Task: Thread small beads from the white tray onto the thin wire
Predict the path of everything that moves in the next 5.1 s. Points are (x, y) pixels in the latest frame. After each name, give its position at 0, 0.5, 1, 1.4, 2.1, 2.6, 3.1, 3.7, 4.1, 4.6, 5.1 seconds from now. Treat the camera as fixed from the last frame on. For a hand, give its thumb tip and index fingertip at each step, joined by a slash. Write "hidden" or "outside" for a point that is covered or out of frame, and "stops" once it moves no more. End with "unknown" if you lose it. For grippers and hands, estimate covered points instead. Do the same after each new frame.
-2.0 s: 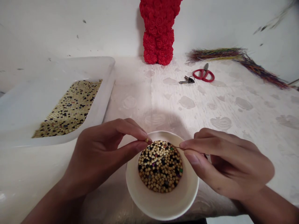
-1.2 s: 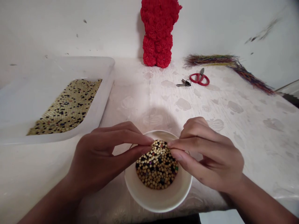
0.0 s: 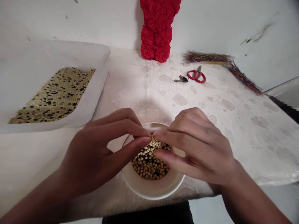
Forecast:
thin wire: (152, 135) (156, 136) (158, 124) (167, 132) (170, 136) (172, 137) (173, 137) (173, 137) (173, 137) (173, 138) (158, 138)
right hand: (158, 151)/(156, 141) (165, 146)/(166, 153) (186, 139)/(176, 131) (181, 133)/(179, 133) (183, 139)/(189, 147) (179, 140)/(183, 150) (181, 141)/(185, 149) (181, 140)/(183, 148) (181, 140)/(185, 147) (181, 141)/(183, 148) (170, 142)/(172, 150)

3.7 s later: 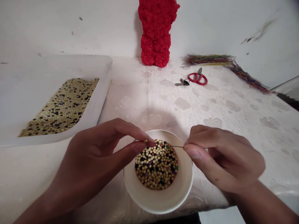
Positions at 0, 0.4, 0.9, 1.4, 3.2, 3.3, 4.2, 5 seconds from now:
red and white paper bowl of beads: (158, 171) (158, 171) (158, 171) (158, 171) (158, 171) (158, 171) (147, 83) (146, 82)
thin wire: (177, 146) (177, 146) (177, 147) (161, 148) (163, 149) (172, 128) (188, 101) (164, 127)
left hand: (143, 139)/(147, 140) (145, 141)/(147, 141) (145, 141)/(148, 142) (152, 149)/(155, 150) unknown
right hand: (186, 150)/(188, 159) (186, 150)/(190, 157) (185, 150)/(188, 159) (174, 151)/(176, 160) (175, 154)/(177, 163) (186, 139)/(185, 148) (195, 110)/(194, 122) (170, 133)/(175, 144)

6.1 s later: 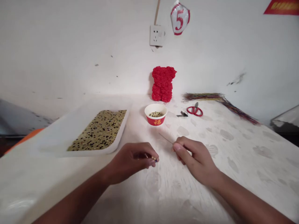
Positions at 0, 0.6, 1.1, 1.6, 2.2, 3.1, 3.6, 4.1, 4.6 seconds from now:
thin wire: (168, 140) (164, 156) (163, 155) (162, 155) (162, 153) stops
pinch of cream beads: (154, 159) (152, 151) (151, 147) (151, 147) (150, 146) stops
left hand: (153, 158)/(154, 158) (153, 146)/(151, 152) (154, 149)/(153, 149) (154, 149)/(152, 149) (155, 147)/(151, 148) stops
right hand: (174, 146)/(178, 159) (169, 159)/(179, 165) (167, 158)/(176, 165) (167, 157)/(177, 165) (167, 155)/(175, 164) stops

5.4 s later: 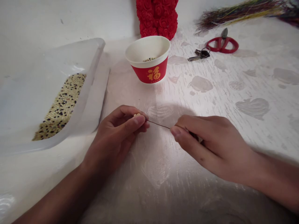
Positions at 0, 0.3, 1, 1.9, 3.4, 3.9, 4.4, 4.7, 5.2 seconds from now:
thin wire: (164, 126) (163, 127) (163, 127) (164, 119) (166, 130) (167, 134) (170, 112) (175, 102) (162, 114)
blue bead: hidden hidden hidden (152, 116) (157, 129) (156, 133) (170, 112) (185, 110) (173, 120)
small cream bead: hidden hidden hidden hidden (147, 127) (155, 117) (163, 108) (182, 108) (170, 118)
pinch of cream beads: (137, 115) (136, 115) (139, 117) (129, 113) (141, 126) hidden hidden hidden hidden
left hand: (146, 116)/(139, 117) (145, 116)/(139, 117) (149, 118)/(141, 118) (139, 112)/(133, 113) (146, 130)/(154, 125) (147, 136)/(159, 132) (132, 121)/(138, 114) (143, 128)/(150, 124) (150, 136)/(157, 137)
right hand: (173, 131)/(191, 147) (172, 131)/(189, 147) (170, 131)/(185, 146) (174, 121)/(181, 138) (177, 134)/(191, 147) (176, 135)/(191, 148) (186, 115)/(182, 133) (188, 108)/(183, 127) (177, 121)/(175, 133)

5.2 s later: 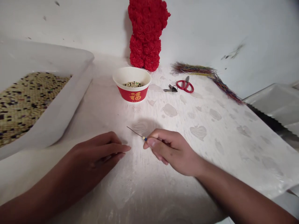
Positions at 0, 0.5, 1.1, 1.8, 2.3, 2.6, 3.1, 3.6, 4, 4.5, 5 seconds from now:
thin wire: (138, 134) (133, 145) (132, 156) (130, 143) (128, 135) (127, 138) (121, 139) (133, 145) (135, 149) (135, 146) hidden
blue bead: (146, 139) (142, 150) (140, 157) hidden hidden hidden hidden hidden hidden hidden hidden
small cream bead: (143, 138) (139, 149) (137, 157) (131, 142) (127, 135) (127, 138) hidden hidden hidden hidden hidden
left hand: (124, 153)/(130, 154) (119, 149)/(120, 146) (121, 154)/(122, 157) (111, 141)/(109, 143) (103, 135)/(105, 141) (106, 137)/(108, 141) (108, 138)/(110, 142) (115, 142)/(117, 148) (116, 144)/(118, 149) (113, 141)/(115, 147) (119, 149)/(123, 154)
right hand: (148, 140)/(146, 150) (144, 154)/(145, 162) (142, 162)/(144, 168) (158, 150)/(160, 153) unknown

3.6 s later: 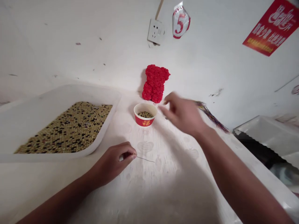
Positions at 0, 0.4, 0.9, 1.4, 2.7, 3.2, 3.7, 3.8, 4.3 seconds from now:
thin wire: (145, 159) (146, 162) (148, 158) hidden hidden hidden hidden hidden (156, 143)
left hand: (134, 156)/(134, 161) (134, 157)/(135, 161) (135, 154)/(134, 158) (136, 161)/(138, 165) (137, 160)/(144, 162) unknown
right hand: (161, 122)/(162, 113) (159, 154)/(162, 159) (158, 162)/(161, 175) unknown

